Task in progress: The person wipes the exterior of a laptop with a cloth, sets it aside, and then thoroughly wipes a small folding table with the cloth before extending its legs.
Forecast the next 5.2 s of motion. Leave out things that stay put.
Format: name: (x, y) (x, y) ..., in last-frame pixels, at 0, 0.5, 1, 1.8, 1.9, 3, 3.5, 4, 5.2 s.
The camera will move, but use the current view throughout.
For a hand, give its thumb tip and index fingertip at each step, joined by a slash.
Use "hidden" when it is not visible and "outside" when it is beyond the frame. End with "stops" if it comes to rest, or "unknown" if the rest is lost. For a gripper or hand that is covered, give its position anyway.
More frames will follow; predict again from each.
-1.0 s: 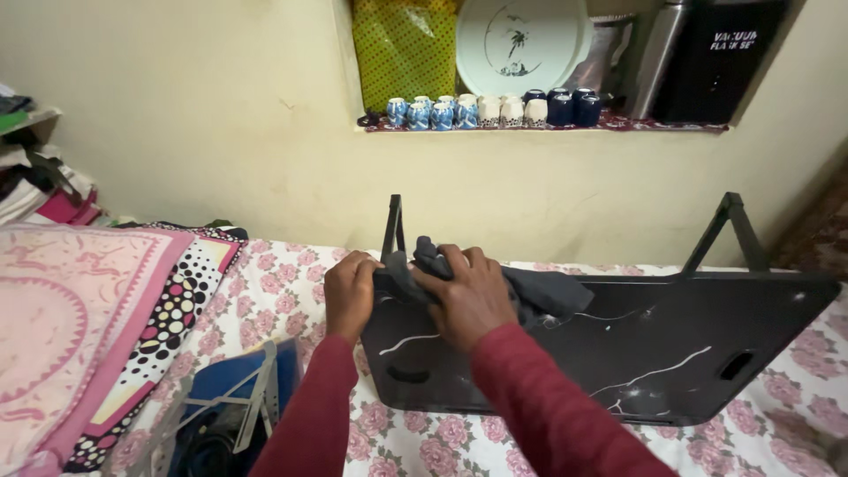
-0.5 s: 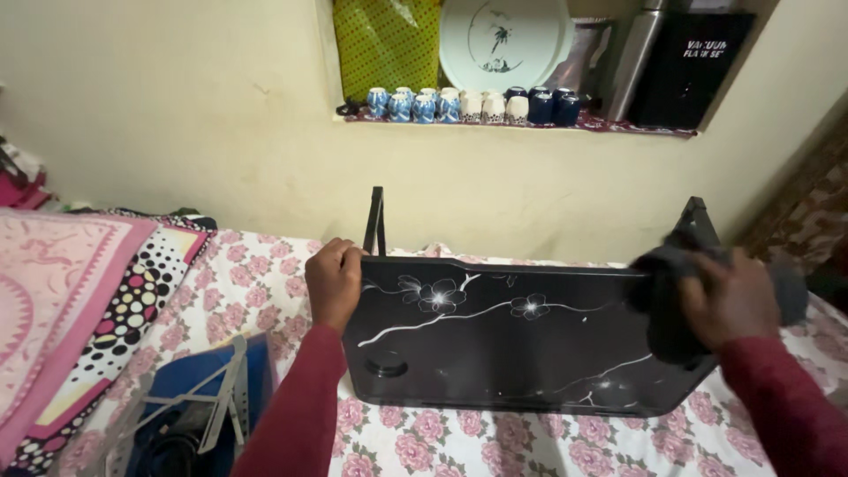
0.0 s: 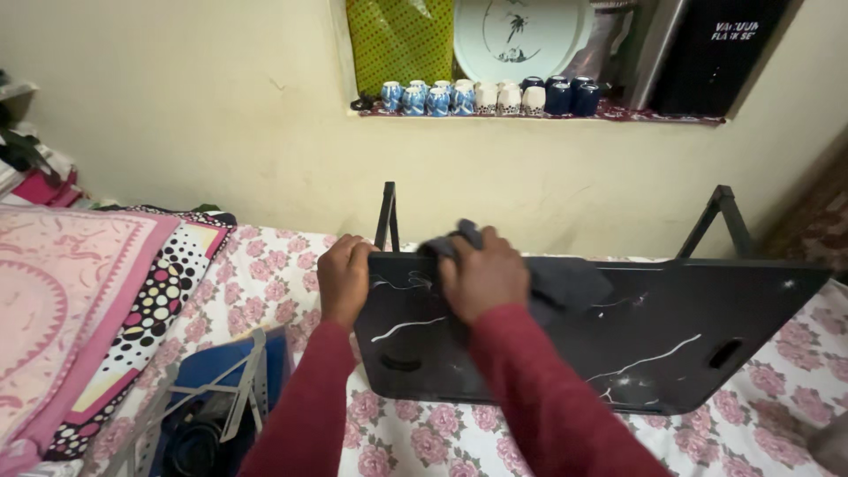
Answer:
black folding table with white flower print: (563, 331) (531, 334) (556, 325) (587, 217) (580, 220) (614, 298) (609, 296) (633, 307) (593, 292)
dark grey cloth: (537, 281) (709, 283) (566, 275) (729, 221) (729, 230) outside (776, 148) outside (777, 231)
left hand: (363, 245)/(375, 250) (358, 248)/(366, 254) (347, 290)/(376, 284) (622, 29)/outside (645, 33)/outside (533, 91)/(508, 113) (486, 94)/(488, 99) (524, 90)/(515, 106) (389, 111)/(400, 115)
right hand: (451, 262)/(458, 243) (649, 271)/(663, 252) (515, 270)/(545, 243) (743, 161)/(762, 139) (743, 171)/(756, 152) (775, 74)/(782, 96) (588, 112)/(592, 60) (827, 98)/(825, 92) (783, 250)/(789, 225)

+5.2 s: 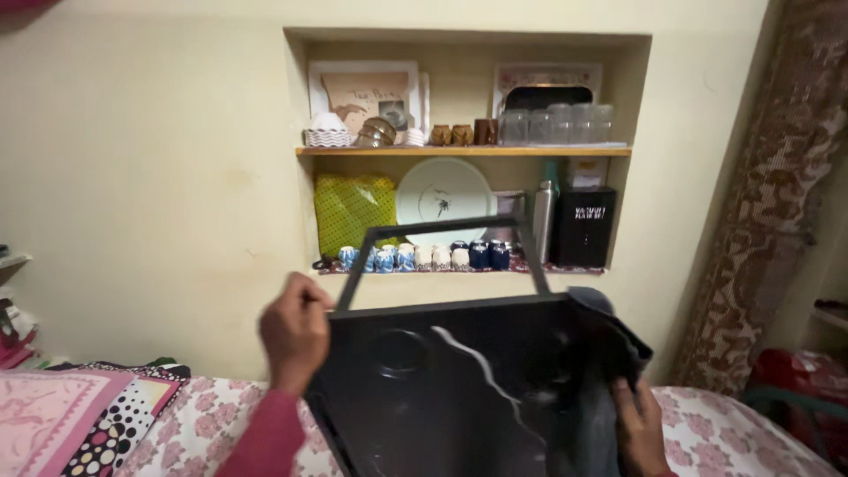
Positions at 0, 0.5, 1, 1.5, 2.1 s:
black folding table with white flower print: (470, 424) (341, 418) (367, 436) (346, 473) outside
dark grey cloth: (606, 364) (382, 350) (551, 433) (520, 450) (585, 465)
left hand: (310, 296)/(318, 299) (380, 213)/(368, 233) (356, 241)/(365, 235) (313, 252)/(302, 263) (326, 429)/(332, 437)
right hand: (609, 379)/(616, 359) (435, 377)/(447, 344) (576, 417)/(573, 421) (531, 427)/(529, 422) (614, 459)/(630, 447)

